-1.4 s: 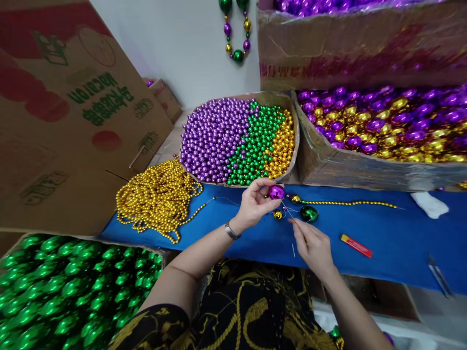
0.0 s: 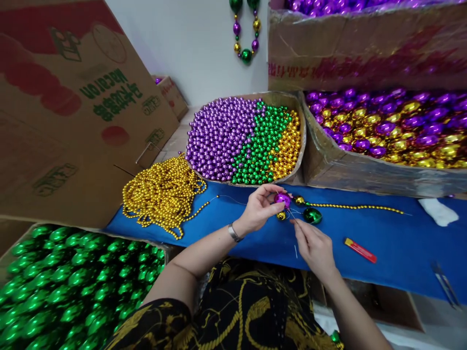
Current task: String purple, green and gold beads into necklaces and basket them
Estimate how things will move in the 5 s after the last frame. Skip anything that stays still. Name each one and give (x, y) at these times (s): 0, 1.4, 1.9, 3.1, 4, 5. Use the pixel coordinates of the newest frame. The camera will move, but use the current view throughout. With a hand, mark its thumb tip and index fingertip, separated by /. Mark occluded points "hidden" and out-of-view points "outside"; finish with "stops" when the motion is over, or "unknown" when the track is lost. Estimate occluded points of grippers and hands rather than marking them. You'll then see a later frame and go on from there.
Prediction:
long beading needle: (291, 214) (293, 199) (293, 196) (293, 199) (322, 194) (287, 196)
large purple bead: (283, 200) (301, 215) (302, 213) (300, 212) (330, 214) (299, 215)
small green bead: hidden hidden (280, 170) (292, 183) (327, 205) (293, 205)
left hand: (284, 205)/(280, 191) (272, 173)/(272, 181) (279, 169)/(282, 168) (296, 191)/(294, 176) (358, 137)/(364, 129) (283, 188)/(282, 173)
right hand: (297, 228)/(291, 220) (305, 228)/(299, 222) (306, 227)/(300, 221) (306, 225)/(300, 220) (333, 225)/(325, 219) (303, 228)/(297, 221)

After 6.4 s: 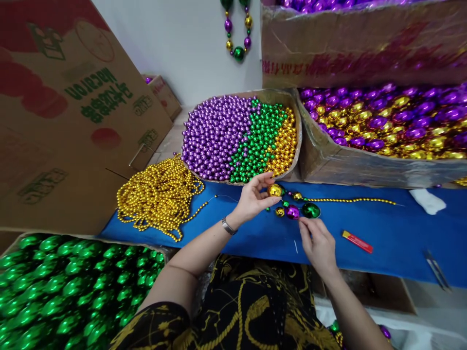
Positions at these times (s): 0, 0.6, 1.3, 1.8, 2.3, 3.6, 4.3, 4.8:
long beading needle: (285, 203) (285, 205) (281, 202) (278, 201) (283, 210) (254, 202) (245, 214) (251, 214)
large purple bead: (293, 213) (289, 212) (286, 212) (284, 212) (285, 219) hidden hidden hidden
small green bead: (286, 204) (285, 206) (282, 204) (279, 203) (282, 215) hidden hidden hidden
large gold bead: (275, 192) (280, 196) (276, 193) (272, 192) (278, 210) hidden hidden (278, 229)
small purple bead: hidden hidden hidden (260, 178) (273, 204) hidden (262, 229) (262, 229)
large green bead: hidden hidden hidden hidden hidden hidden (215, 199) (224, 200)
left hand: (281, 201)/(272, 175) (281, 208)/(279, 180) (248, 163)/(251, 161) (260, 175)/(263, 174) (276, 201)/(274, 200) unknown
right hand: (300, 224)/(297, 219) (293, 221)/(290, 220) (292, 221)/(289, 221) (292, 222)/(289, 222) (292, 224)/(290, 215) (271, 222)/(262, 213) (267, 234)/(258, 225) (273, 231)/(265, 223)

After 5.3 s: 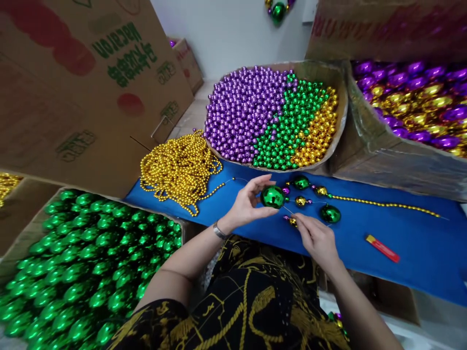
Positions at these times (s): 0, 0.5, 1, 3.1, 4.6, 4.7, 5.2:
long beading needle: (289, 211) (286, 191) (308, 190) hidden (412, 214) (409, 213) (409, 211)
partly strung bead necklace: (322, 192) (322, 192) (322, 192) (292, 189) (310, 183) stops
large green bead: (272, 197) (299, 205) (320, 206) (264, 198) hidden hidden (257, 213)
left hand: (277, 214)/(272, 178) (283, 168)/(286, 158) (313, 155)/(313, 157) (256, 199)/(272, 195) (394, 133)/(403, 124) (394, 133)/(400, 127) (417, 119)/(422, 116)
right hand: (299, 222)/(291, 215) (307, 219)/(300, 217) (326, 223)/(319, 218) unknown

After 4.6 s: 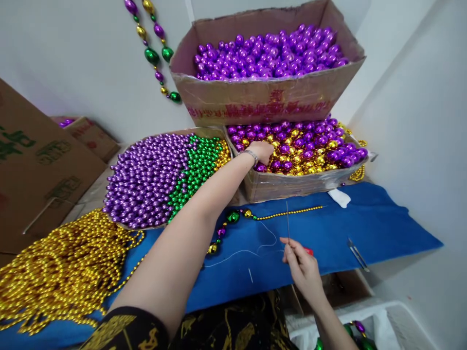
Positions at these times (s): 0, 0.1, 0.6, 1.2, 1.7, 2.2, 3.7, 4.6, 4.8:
long beading needle: (287, 220) (286, 219) (285, 218) (278, 219) (275, 218) (277, 211) (252, 231) (235, 219) (233, 218)
large purple bead: hidden hidden hidden hidden hidden (260, 156) (232, 212) (245, 236) (245, 236)
small green bead: hidden hidden hidden hidden hidden hidden hidden (210, 197) (217, 205)
left hand: (265, 165)/(269, 157) (265, 165)/(268, 159) (266, 156)/(270, 153) (261, 160)/(264, 156) (267, 164)/(268, 157) (260, 152)/(270, 147) (239, 224)/(233, 195) (209, 198)/(212, 196) (215, 203)/(220, 201)
right hand: (287, 247)/(280, 239) (286, 246)/(279, 238) (282, 249)/(277, 239) (277, 247)/(271, 239) (277, 246)/(270, 238) (278, 242)/(273, 231) (258, 251)/(252, 241) (250, 251)/(245, 245) (250, 252)/(244, 244)

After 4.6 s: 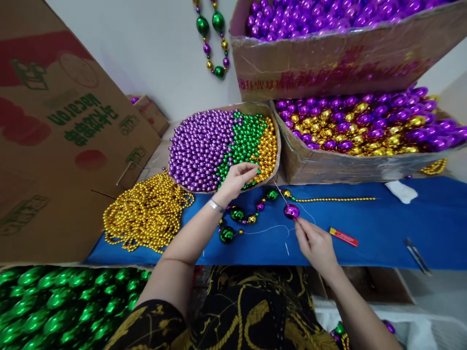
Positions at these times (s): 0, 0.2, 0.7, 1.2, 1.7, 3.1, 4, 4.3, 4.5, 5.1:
long beading needle: (282, 194) (280, 194) (286, 196) (319, 189) (318, 185) (284, 201) (287, 208) (293, 200) stops
large purple bead: (291, 211) (291, 211) (297, 212) (327, 208) (326, 210) (297, 217) (289, 218) (296, 215) stops
small green bead: (258, 171) (269, 178) (282, 179) (324, 199) (322, 197) (289, 207) (287, 209) (294, 206) stops
large gold bead: hidden hidden hidden hidden (319, 139) (276, 193) (284, 200) (292, 197) (294, 197) (290, 197)
left hand: (258, 171)/(260, 170) (269, 175)/(271, 175) (283, 180)/(284, 178) (312, 126)/(315, 120) (317, 135)/(320, 130) (281, 204)/(286, 182) (286, 211)/(287, 184) (252, 159)/(254, 155) (249, 156)/(250, 155) (255, 164)/(253, 161)
right hand: (297, 225)/(291, 219) (297, 226)/(290, 219) (303, 225)/(295, 218) (329, 221)/(323, 220) (327, 222)/(321, 220) (306, 230)/(301, 223) (290, 225)/(286, 228) (296, 224)/(291, 226) stops

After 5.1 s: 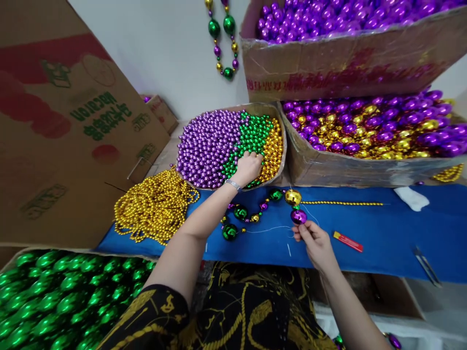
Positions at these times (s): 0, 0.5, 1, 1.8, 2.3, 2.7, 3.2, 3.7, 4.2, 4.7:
long beading needle: (295, 202) (289, 204) (284, 203) (285, 204) (286, 205) (285, 204) (299, 207) (322, 187) (332, 184) (303, 191)
large purple bead: (298, 217) (293, 216) (291, 215) (293, 216) (293, 217) (293, 215) (290, 222) (270, 215) stops
small green bead: (296, 207) (290, 208) (285, 205) (286, 206) (286, 207) (287, 206) (282, 210) (278, 215) stops
large gold bead: (293, 197) (286, 198) (279, 196) (279, 198) (280, 198) (281, 198) (285, 213) (287, 218) stops
small purple bead: hidden hidden (269, 177) (270, 180) (270, 181) (273, 185) (289, 211) (295, 222) stops
left hand: (259, 164)/(258, 161) (241, 150)/(243, 150) (269, 174)/(270, 174) (271, 177)/(270, 177) (270, 177)/(269, 177) (275, 185)/(274, 181) (294, 198)/(293, 197) (286, 161)/(285, 161) (119, 256)/(100, 269) (128, 286)/(111, 289)
right hand: (299, 225)/(296, 228) (294, 225)/(291, 227) (295, 225)/(291, 227) (296, 225)/(293, 227) (297, 225)/(293, 227) (297, 225)/(294, 223) (300, 219)/(296, 208) (311, 209)/(302, 200) (318, 216)/(312, 205) (297, 219)/(292, 208)

